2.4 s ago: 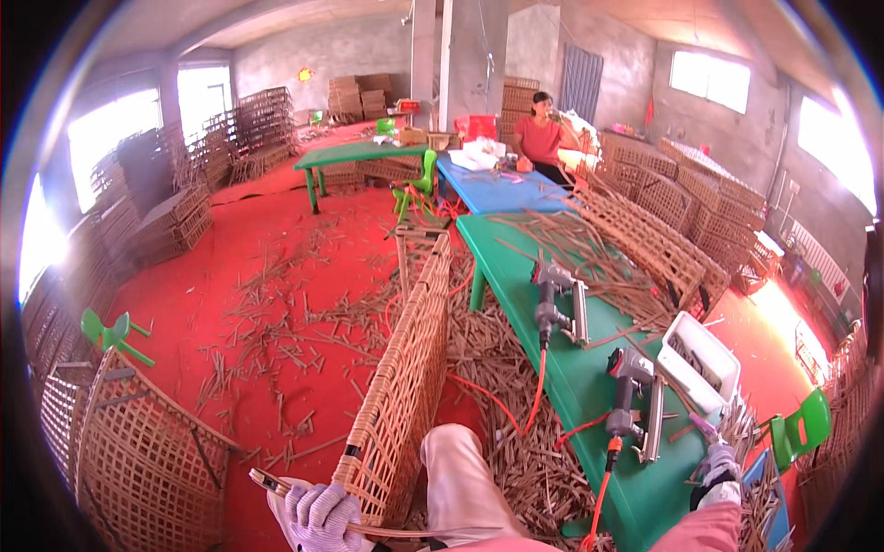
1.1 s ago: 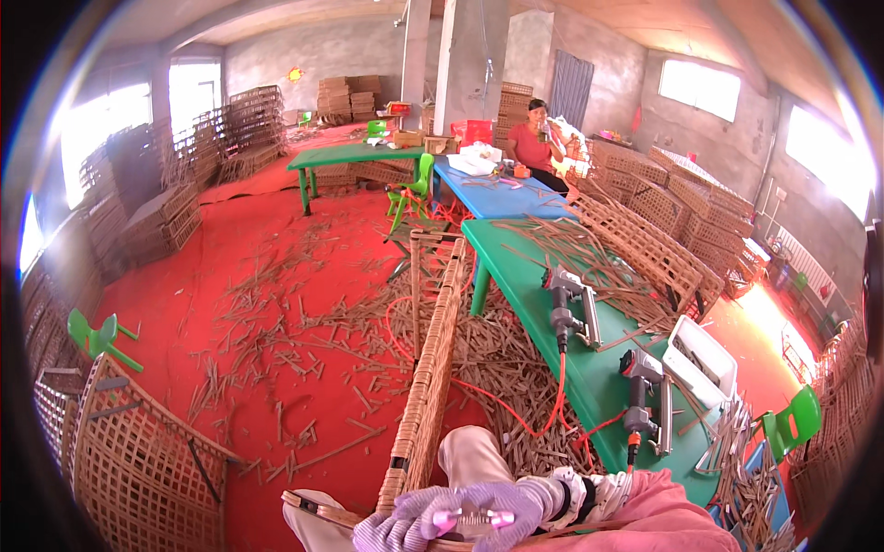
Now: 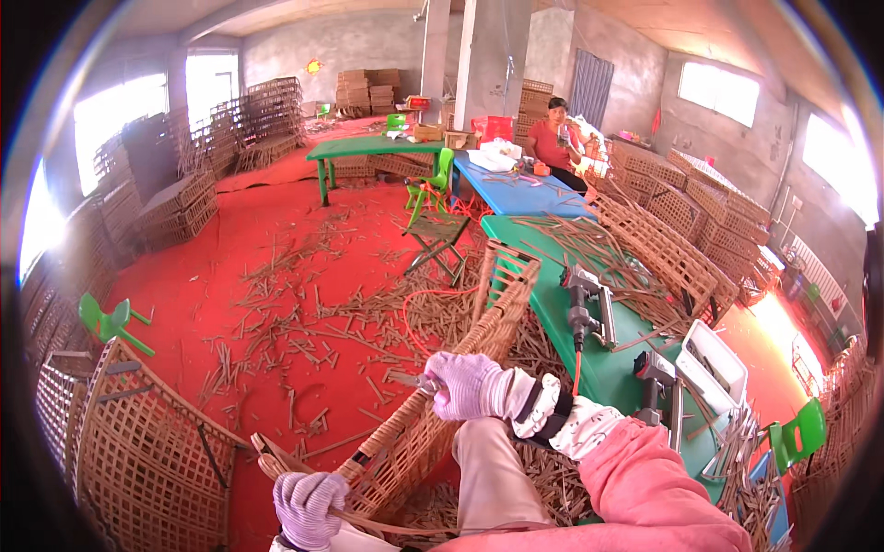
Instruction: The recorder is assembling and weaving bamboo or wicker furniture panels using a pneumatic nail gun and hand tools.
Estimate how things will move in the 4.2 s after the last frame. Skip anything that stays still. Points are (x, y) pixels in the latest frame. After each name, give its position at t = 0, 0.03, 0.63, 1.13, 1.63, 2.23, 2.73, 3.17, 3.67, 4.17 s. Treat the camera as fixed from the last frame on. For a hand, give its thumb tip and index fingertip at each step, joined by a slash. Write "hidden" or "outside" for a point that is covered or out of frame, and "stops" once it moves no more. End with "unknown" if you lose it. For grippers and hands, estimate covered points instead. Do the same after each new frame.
woven wicker panel with dark frame: (431, 400) (434, 401) (409, 447) (402, 454) (399, 452) (429, 411) stops
pink-handled cutting snips: (421, 384) (421, 386) (335, 431) (302, 456) (295, 458) (316, 407) (610, 447) (692, 437) (690, 456) (690, 456)
long thin wicker strip: (407, 529) (407, 532) outside outside outside (353, 551) outside (458, 551) (525, 516) (561, 459)
left hand: (340, 489)/(337, 483) (339, 489)/(335, 483) (407, 542)/(390, 516) (434, 551)/(406, 520) (441, 545)/(415, 517) outside/(412, 543) outside/(469, 545) (472, 548)/(478, 534) (469, 537)/(452, 541) (460, 528)/(457, 526)
right hand: (439, 397)/(434, 377) (440, 402)/(436, 380) (389, 410)/(365, 379) (352, 437)/(327, 411) (351, 440)/(327, 415) (364, 410)/(364, 376) (666, 431)/(685, 426) (685, 443)/(709, 436) (515, 533)/(471, 518) (558, 443)/(535, 455)

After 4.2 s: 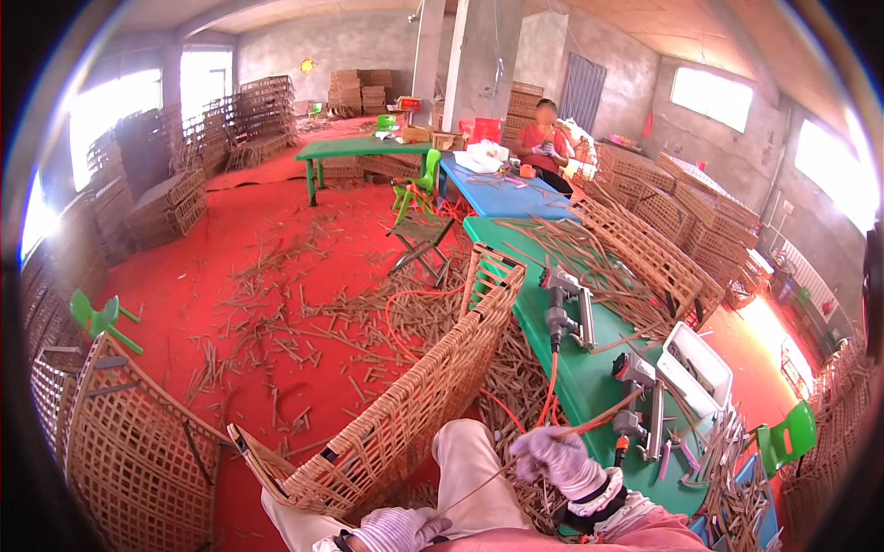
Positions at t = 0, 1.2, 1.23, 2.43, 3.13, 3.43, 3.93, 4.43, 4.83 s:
woven wicker panel with dark frame: (412, 397) (412, 397) (412, 397) (412, 397) (412, 397) (412, 397) (405, 411) (365, 391) (306, 358)
long thin wicker strip: (539, 453) (689, 420) stops
left hand: (441, 522)/(439, 521) outside/(151, 457) outside/(156, 458) (334, 473)/(362, 456) (347, 476)/(372, 473) (319, 482)/(348, 481) (318, 506)/(286, 459) (260, 434)/(243, 415) (219, 403)/(205, 398)
right hand: (537, 437)/(515, 449) (550, 398)/(538, 400) (547, 400)/(535, 402) (523, 414)/(513, 413) (513, 417)/(501, 419) (521, 423)/(508, 425) (640, 367)/(633, 360) (535, 407)/(527, 401) (527, 427)/(519, 422)

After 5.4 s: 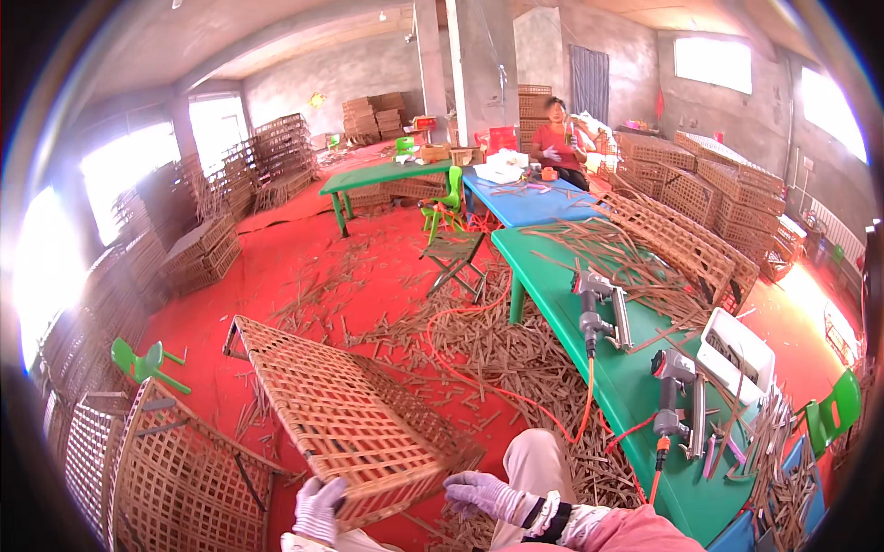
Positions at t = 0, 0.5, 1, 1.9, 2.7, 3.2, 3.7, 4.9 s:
woven wicker panel with dark frame: (352, 414) (384, 445) (400, 462) (406, 468) (404, 465) (411, 468) (416, 465) (398, 467)
left hand: (335, 479)/(339, 475) (477, 502)/(484, 489) (467, 520)/(458, 502) (487, 529)/(475, 511) (505, 526)/(498, 508) (504, 528)/(498, 507) (505, 525)/(496, 506) (468, 527)/(452, 504)
right hand: (446, 487)/(444, 483) (473, 519)/(489, 471) (499, 531)/(515, 501) (513, 520)/(517, 513) (514, 520)/(521, 511) (518, 527)/(519, 514) (515, 515)/(521, 510) (506, 529)/(508, 506)

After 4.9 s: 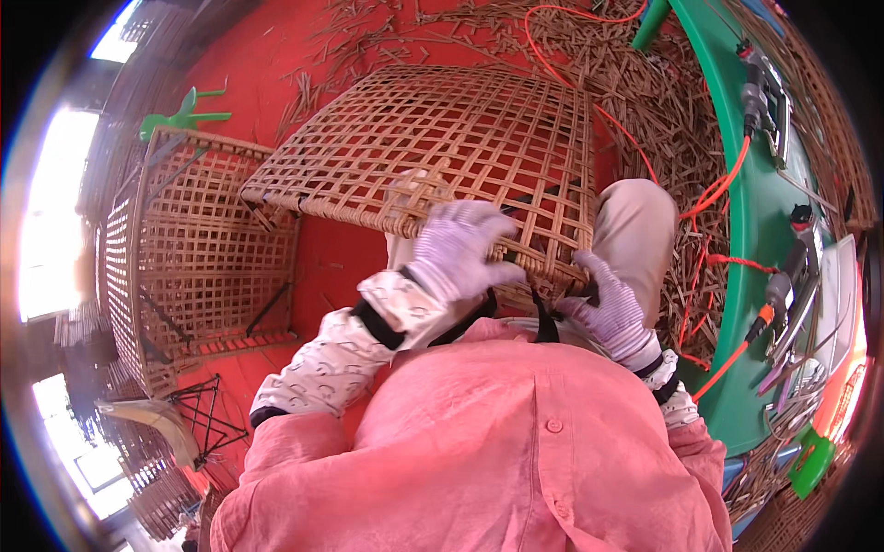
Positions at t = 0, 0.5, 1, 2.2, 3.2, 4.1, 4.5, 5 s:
woven wicker panel with dark frame: (449, 159) (435, 164) (398, 190) (439, 176) (405, 190) (373, 203) (378, 195) (395, 195)
left hand: (517, 274)/(507, 232) (493, 264)/(469, 241) (453, 272)/(444, 233) (471, 246)/(457, 212) (347, 290)/(331, 269) (327, 288)/(325, 272) (343, 290)/(327, 262) (353, 287)/(338, 272)
right hand: (563, 297)/(577, 263) (592, 293)/(593, 264) (552, 288)/(546, 249) (706, 176)/(689, 160) (443, 270)/(437, 247) (353, 284)/(340, 260) (376, 279)/(370, 251) (387, 278)/(372, 248)

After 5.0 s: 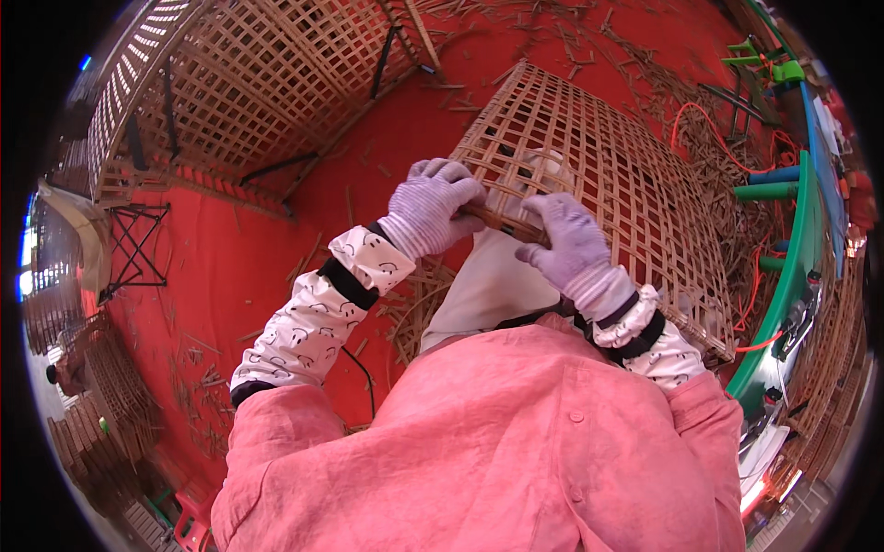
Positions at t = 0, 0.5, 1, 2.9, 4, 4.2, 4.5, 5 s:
woven wicker panel with dark frame: (601, 193) (638, 202) (641, 140) (694, 172) (575, 121) (585, 122) (607, 140) (653, 206)
left hand: (476, 230)/(475, 204) (513, 241)/(522, 222) (520, 91)/(532, 63) (625, 341)/(618, 290) (524, 319)/(508, 295) (527, 306)/(512, 284) (508, 259)/(496, 255) (421, 166)/(426, 173)
right hand: (524, 248)/(534, 212) (574, 269)/(573, 259) (677, 193)/(700, 168) (603, 334)/(602, 317) (594, 274)/(604, 251) (620, 258)/(621, 245) (670, 230)/(665, 212) (674, 276)/(679, 253)

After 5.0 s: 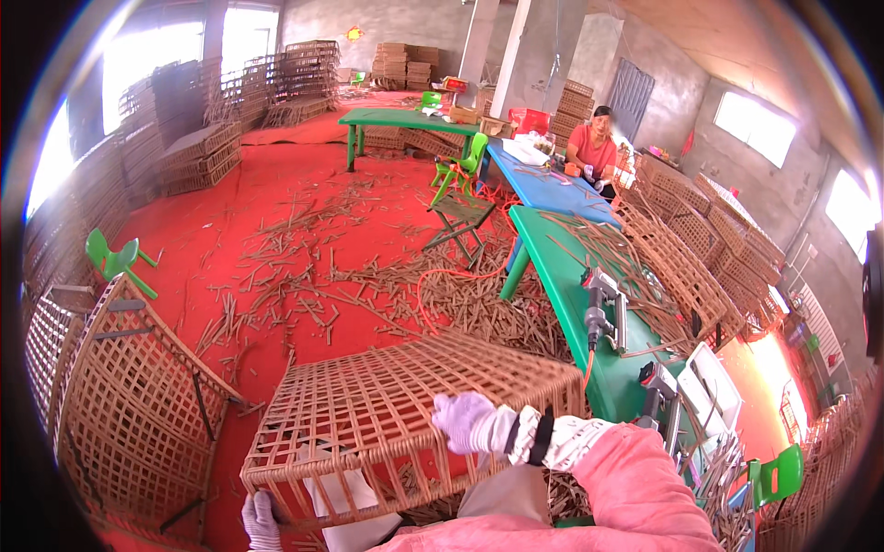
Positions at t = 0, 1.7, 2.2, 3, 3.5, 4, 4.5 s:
woven wicker panel with dark frame: (401, 414) (377, 437) (417, 422) (418, 421) (402, 409) (402, 407) (395, 411)
left hand: (256, 490)/(265, 493) (368, 500)/(355, 476) (392, 496)/(368, 475) (463, 484)/(459, 463) (400, 466)/(402, 444) (475, 463)/(471, 442) (493, 460)/(479, 441)
right hand: (453, 439)/(445, 421) (454, 483)/(454, 454) (486, 478)/(487, 459) (501, 474)/(504, 451) (476, 461)/(480, 437) (493, 456)/(496, 436) (520, 451)/(524, 435)

